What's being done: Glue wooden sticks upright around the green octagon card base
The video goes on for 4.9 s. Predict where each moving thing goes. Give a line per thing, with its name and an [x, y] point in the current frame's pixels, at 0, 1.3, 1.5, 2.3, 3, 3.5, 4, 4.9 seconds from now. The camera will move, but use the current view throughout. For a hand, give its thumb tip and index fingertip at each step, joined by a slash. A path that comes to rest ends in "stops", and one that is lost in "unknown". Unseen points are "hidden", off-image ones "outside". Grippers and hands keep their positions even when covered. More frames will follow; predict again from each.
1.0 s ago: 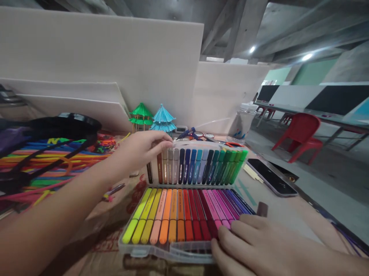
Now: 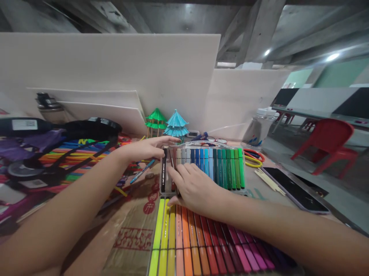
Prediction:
clear plastic marker case: [208, 205] [204, 207] [204, 207] [207, 206] [203, 205] [207, 205] [207, 206] [207, 232]
left hand: [165, 156]/[181, 143] [171, 155]/[183, 144] [171, 155]/[183, 144] [173, 155]/[182, 142] [176, 155]/[183, 142] [175, 152]/[184, 148] [172, 153]/[187, 146] [187, 156]/[191, 162]
right hand: [164, 205]/[168, 169] [168, 196]/[167, 193] [168, 198]/[168, 194] [172, 196]/[172, 193] [218, 164]/[209, 154] [235, 156]/[227, 144] [232, 158]/[226, 144] [239, 262]/[216, 213]

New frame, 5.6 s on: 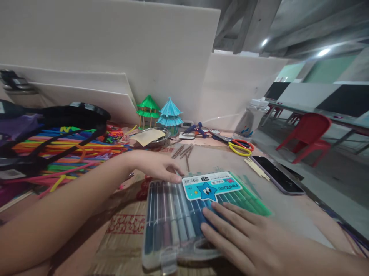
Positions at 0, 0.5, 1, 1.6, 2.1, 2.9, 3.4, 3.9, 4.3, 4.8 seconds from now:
clear plastic marker case: [202, 215] [194, 166] [195, 166] [194, 167] [196, 169] [194, 161] [194, 161] [194, 159] [194, 161] [188, 142]
left hand: [182, 184]/[185, 179] [177, 140]/[176, 139] [175, 165]/[167, 148] [176, 159]/[169, 142] [176, 161]/[164, 157] [179, 154]/[167, 147] [180, 154]/[168, 144] [179, 149]/[170, 142] [176, 141]/[170, 139] [168, 121]/[161, 108]
right hand: [234, 261]/[206, 235] [207, 141]/[208, 143] [219, 157]/[219, 139] [226, 154]/[226, 141] [230, 158]/[228, 144] [208, 140]/[206, 136] [216, 144]/[213, 136] [219, 147]/[212, 143] [219, 147]/[213, 145] [220, 139]/[219, 132]

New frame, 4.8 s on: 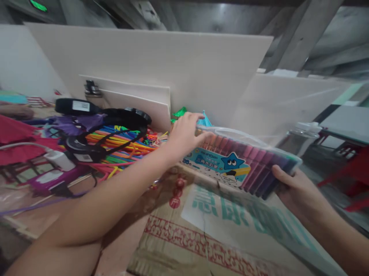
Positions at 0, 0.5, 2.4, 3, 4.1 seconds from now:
clear plastic marker case: [231, 159] hidden [151, 119] stops
pale yellow adhesive sheet: [195, 143] [195, 143] [195, 143] [193, 144] [179, 142]
left hand: [211, 134]/[205, 122] [226, 143]/[235, 141] [205, 165]/[203, 164] [181, 155]/[182, 142] [174, 135]/[175, 136]

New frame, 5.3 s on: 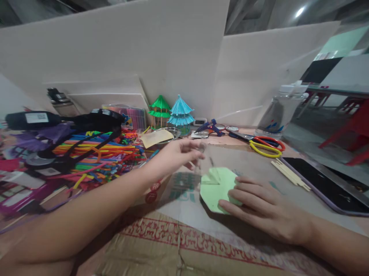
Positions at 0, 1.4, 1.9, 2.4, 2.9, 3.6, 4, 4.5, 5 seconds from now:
green octagon card base: [219, 189] hidden [220, 201] stops
clear adhesive strip: hidden hidden [226, 138] [232, 144] [237, 147] [234, 150] [230, 149] [230, 152] [237, 154]
left hand: [202, 155]/[204, 150] [172, 128]/[170, 126] [223, 140]/[214, 146] [226, 151]/[219, 155] [224, 152]/[217, 160] [225, 156]/[217, 163] [226, 152]/[217, 160] [229, 162]/[227, 171] [224, 155]/[223, 161]

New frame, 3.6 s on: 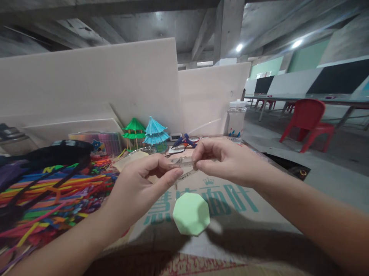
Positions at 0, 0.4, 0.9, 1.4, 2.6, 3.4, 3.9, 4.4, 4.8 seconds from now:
clear adhesive strip: [186, 164] [180, 165] [178, 167] [180, 169] [180, 162] [182, 170] [178, 160] [181, 165] [181, 165]
left hand: [178, 171]/[174, 178] [178, 167]/[174, 176] [181, 176]/[180, 184] [175, 171]/[175, 176] [170, 171]/[177, 181] [179, 179]/[183, 187] [170, 165]/[171, 152] [176, 172]/[172, 193] [177, 174]/[174, 193]
right hand: [196, 169]/[196, 165] [190, 168]/[172, 163] [200, 180]/[179, 191] [202, 172]/[176, 180] [200, 195]/[177, 174] [176, 199]/[186, 184] [193, 182]/[185, 176] [188, 183]/[187, 178] [190, 184]/[189, 179]

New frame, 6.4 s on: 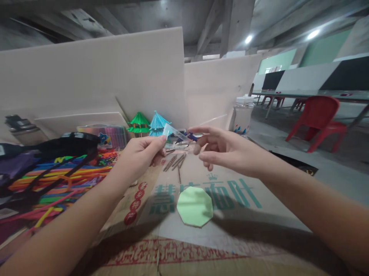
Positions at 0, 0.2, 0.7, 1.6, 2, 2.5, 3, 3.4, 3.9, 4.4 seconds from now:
clear adhesive strip: [179, 135] [182, 138] [186, 139] [186, 147] [185, 149] [191, 155] [200, 137] [199, 139] [197, 143] [197, 145]
left hand: [168, 138]/[164, 159] [167, 135]/[158, 158] [167, 138]/[167, 148] [168, 145]/[166, 155] [172, 152]/[171, 161] [177, 158]/[173, 167] [164, 140]/[161, 148] [132, 140]/[131, 143] [138, 145]/[137, 143] [147, 146]/[146, 139]
right hand: [198, 158]/[186, 137] [201, 145]/[195, 148] [201, 138]/[208, 147] [199, 146]/[204, 145] [199, 147]/[194, 149] [202, 158]/[202, 154] [201, 140]/[214, 144] [198, 137]/[206, 148] [197, 144]/[205, 153] [196, 148]/[204, 156]

